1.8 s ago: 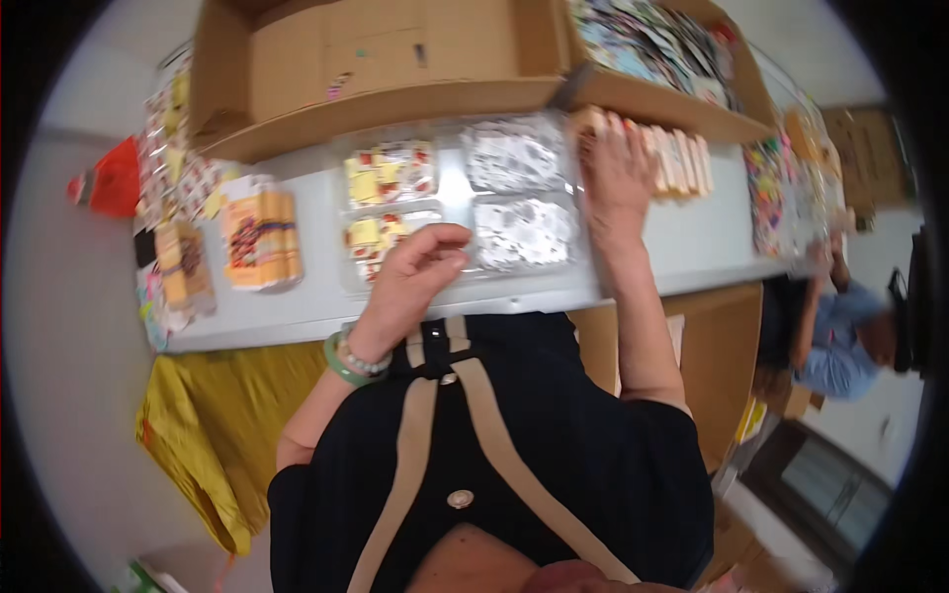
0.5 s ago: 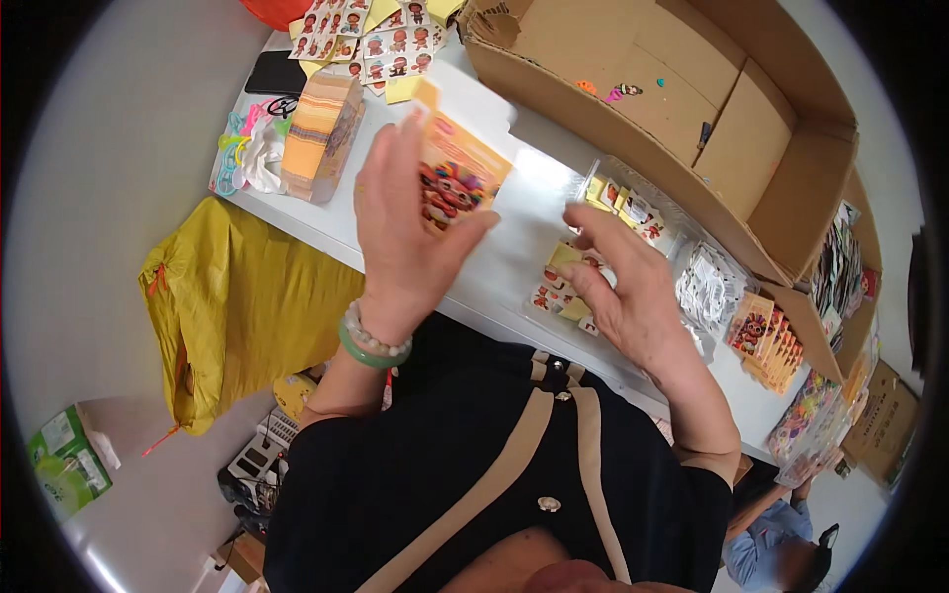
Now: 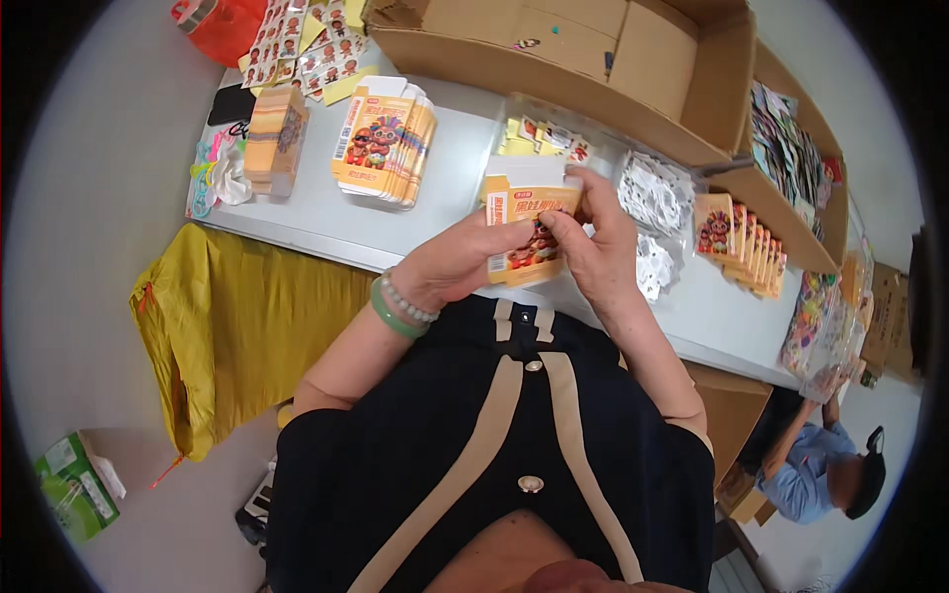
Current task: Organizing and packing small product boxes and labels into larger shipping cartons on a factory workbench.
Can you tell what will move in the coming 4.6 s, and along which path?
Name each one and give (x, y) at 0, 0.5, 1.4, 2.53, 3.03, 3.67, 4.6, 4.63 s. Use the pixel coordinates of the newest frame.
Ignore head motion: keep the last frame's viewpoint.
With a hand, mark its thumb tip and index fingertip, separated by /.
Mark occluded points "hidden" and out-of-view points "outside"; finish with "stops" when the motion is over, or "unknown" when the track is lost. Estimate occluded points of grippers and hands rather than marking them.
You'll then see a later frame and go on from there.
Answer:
orange cartoon product box: (529, 225) (535, 289) (525, 248) (565, 305) (567, 303) (564, 310) (616, 263) (625, 253)
left hand: (531, 222)/(557, 201) (492, 278)/(514, 238) (512, 155)/(528, 168) (554, 281)/(557, 268) (558, 288)/(575, 256) (559, 292)/(583, 260) (584, 255)/(599, 218) (591, 264)/(606, 217)
right hand: (546, 218)/(559, 179) (534, 265)/(546, 252) (553, 272)/(546, 231) (590, 301)/(598, 283) (590, 293)/(592, 275) (597, 293)/(590, 277) (628, 283)/(633, 256) (627, 282)/(629, 255)

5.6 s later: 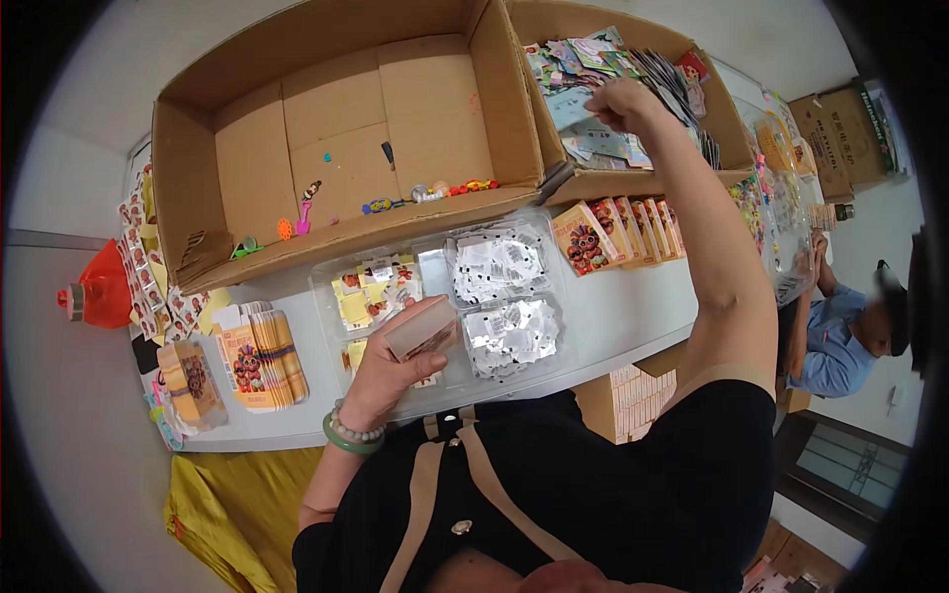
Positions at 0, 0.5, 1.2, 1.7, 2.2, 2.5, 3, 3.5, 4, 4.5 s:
orange cartoon product box: (421, 329) (420, 352) (425, 366) (337, 344) (323, 352) (320, 356) (350, 350) (342, 326) (342, 329) (375, 358)
light blue picture card: hidden (626, 105) (429, 362) (337, 350) hidden hidden hidden (342, 329) (342, 326) (373, 351)
small blue and white toy: (380, 206) (380, 206) (380, 206) (380, 206) (380, 206) (380, 206) (365, 183) (350, 157) (347, 176) hidden
left hand: (447, 363)/(436, 301) (442, 386)/(434, 327) (451, 399)/(448, 345) (363, 370)/(353, 315) (347, 368)/(343, 307) (344, 376)/(343, 313) (371, 374)/(362, 309) (360, 351)/(357, 299) (365, 352)/(364, 316) (414, 381)/(410, 351)
right hand: (581, 102)/(593, 109) (647, 105)/(651, 110) (480, 346)/(458, 349) (468, 148)/(466, 141) (431, 199)/(438, 196) (415, 179)/(414, 173) (339, 219)/(333, 216) (343, 165)/(333, 161) (339, 182)/(331, 186) (396, 345)/(349, 340)

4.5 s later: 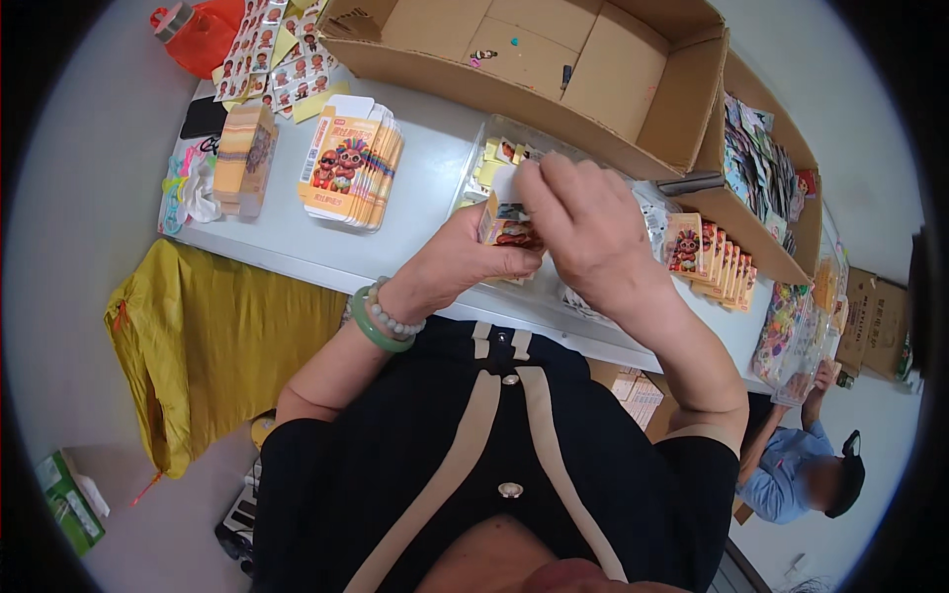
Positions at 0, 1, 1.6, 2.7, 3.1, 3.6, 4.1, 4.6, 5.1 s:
orange cartoon product box: (509, 219) (537, 250) (537, 249) (538, 248) (540, 248) (540, 249) (542, 247) (539, 260) (434, 190)
light blue picture card: (512, 212) (537, 248) (537, 248) (541, 244) (542, 245) (542, 246) (543, 244) (544, 255) (433, 189)
left hand: (541, 259)/(541, 234) (546, 290)/(550, 254) (548, 290)/(552, 251) (550, 287)/(546, 253) (553, 285)/(546, 253) (553, 287)/(548, 254) (554, 286)/(553, 251) (551, 299)/(561, 258) (463, 228)/(465, 193)
right hand: (554, 214)/(532, 178) (612, 277)/(610, 270) (627, 271)/(627, 271) (588, 278)/(593, 247) (604, 270)/(607, 256) (600, 285)/(603, 263) (609, 278)/(613, 272) (584, 270)/(581, 245) (545, 243)/(539, 229)

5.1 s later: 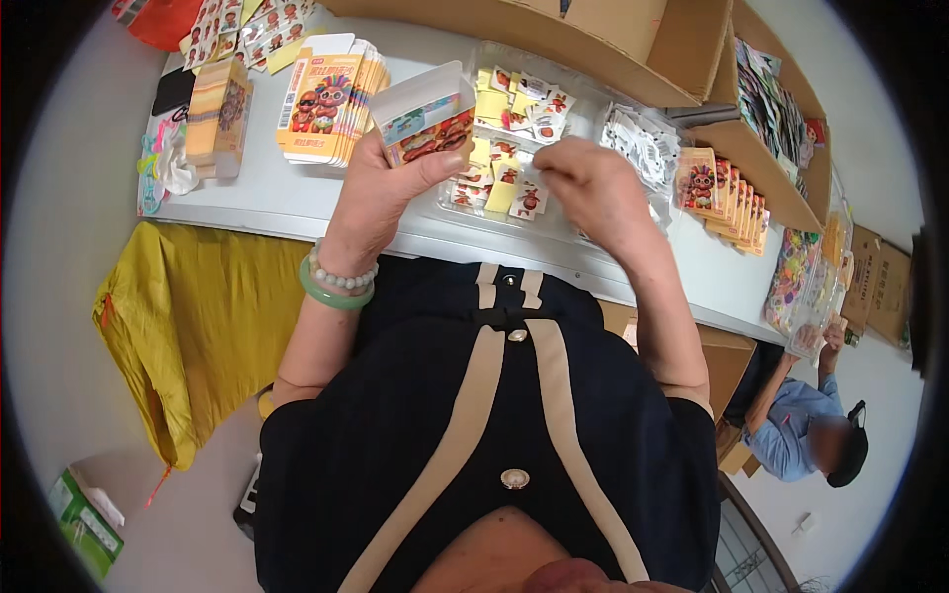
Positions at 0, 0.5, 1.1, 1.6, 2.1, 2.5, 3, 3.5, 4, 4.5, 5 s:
orange cartoon product box: (426, 119) (422, 138) (487, 152) (498, 146) (506, 154) (515, 179) (543, 194) (558, 255) (568, 263) (537, 286) (536, 288)
light blue picture card: (424, 117) (429, 133) (481, 151) (489, 146) (496, 156) (507, 172) (521, 193) (533, 241) (546, 248) (526, 258) hidden
yellow-backed cartoon sticker: hidden (513, 178) (545, 171) (551, 169) (568, 201) (558, 202) (543, 203) (549, 259) hidden hidden hidden
left hand: (461, 156)/(460, 120) (462, 173)/(462, 135) (502, 195)/(498, 146) (507, 193)/(502, 148) (515, 197)/(514, 146) (535, 222)/(545, 164) (543, 243)/(551, 196) (546, 282)/(553, 238) (552, 299)/(562, 245) (516, 241)/(532, 229) (524, 245)/(539, 238)
right hand: (552, 174)/(545, 159) (537, 183)/(528, 170) (567, 173)/(566, 166) (564, 166)/(572, 176) (575, 179)/(576, 169) (573, 194)/(559, 177) (593, 189)/(578, 172) (607, 255)/(572, 233) (585, 248)/(574, 239) (549, 251)/(540, 234) (550, 265)/(546, 242)

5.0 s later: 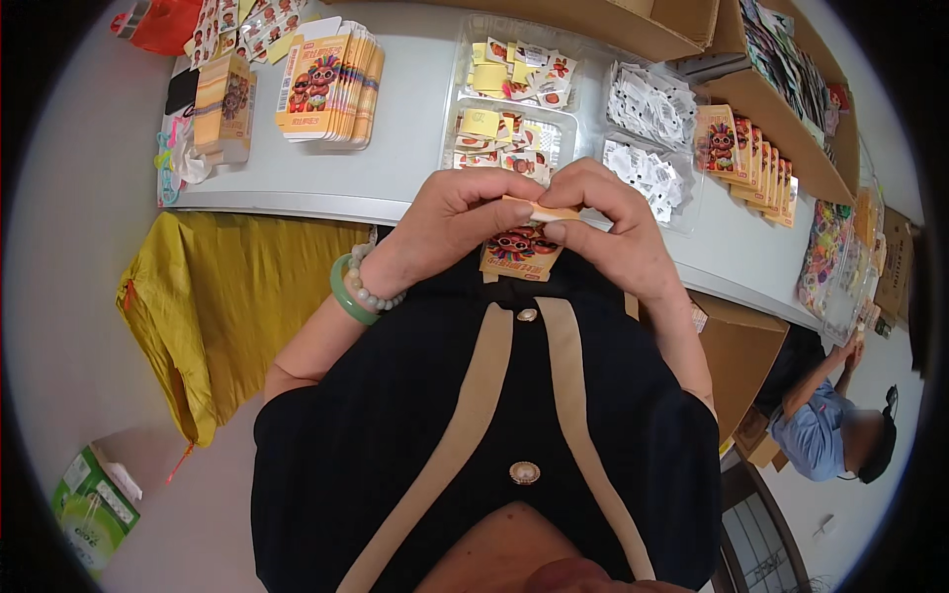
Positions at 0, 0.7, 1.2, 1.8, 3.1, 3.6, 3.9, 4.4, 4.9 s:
orange cartoon product box: (523, 243) (521, 245) (509, 220) (736, 150) (725, 150) stops
orange cartoon product box: (314, 85) (314, 85) (314, 85) (314, 85) (329, 67) (516, 159) (516, 162) (484, 182) (502, 175)
left hand: (522, 205)/(541, 199) (512, 214)/(526, 191) (494, 198)/(505, 171) (519, 169)/(534, 148) (365, 85)/(298, 45) (507, 144)/(525, 120) (517, 142)/(546, 132) (480, 170)/(539, 110) (475, 111)/(500, 111)
right hand: (552, 227)/(546, 202) (555, 223)/(544, 206) (543, 228)/(538, 180) (749, 172)/(761, 157) (718, 138)/(730, 118) (546, 146)/(542, 110) (543, 156)/(544, 112) (565, 180)/(539, 124) (532, 172)/(518, 147)

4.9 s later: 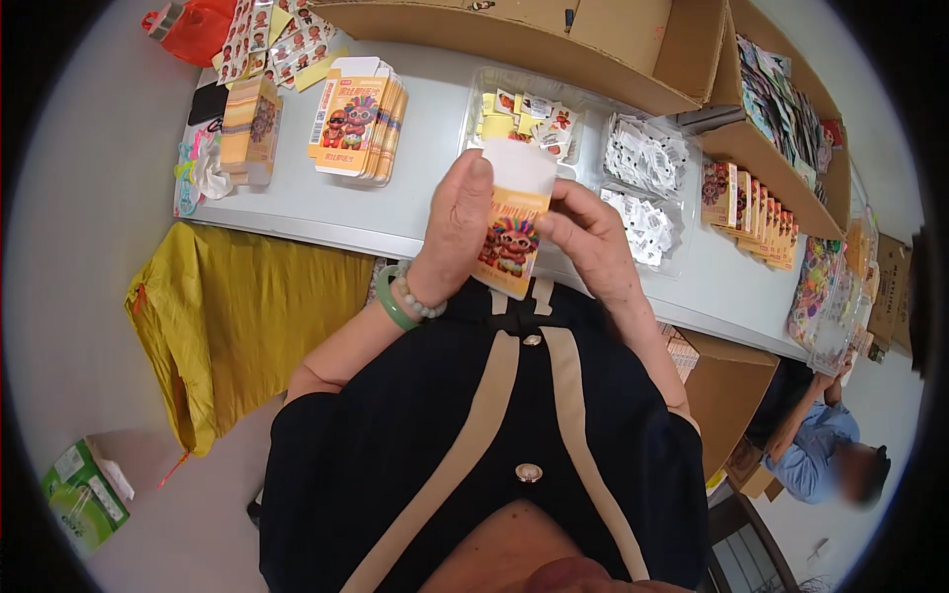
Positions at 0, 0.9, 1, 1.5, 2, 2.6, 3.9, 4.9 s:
orange cartoon product box: (512, 222) (532, 197) (535, 203) (532, 239) (534, 241) (537, 263) (528, 264) (542, 178)
left hand: (492, 164)/(513, 162) (520, 201)/(498, 134) (519, 207)/(498, 142) (530, 218)/(536, 191) (535, 227)/(526, 215) (540, 242)/(541, 187) (528, 243)/(541, 213) (552, 224)/(565, 168)
right hand: (539, 221)/(527, 196) (557, 207)/(572, 156) (558, 207)/(568, 157) (559, 229)/(563, 223) (582, 237)/(585, 201) (557, 237)/(556, 225) (576, 246)/(559, 230) (591, 202)/(589, 181)

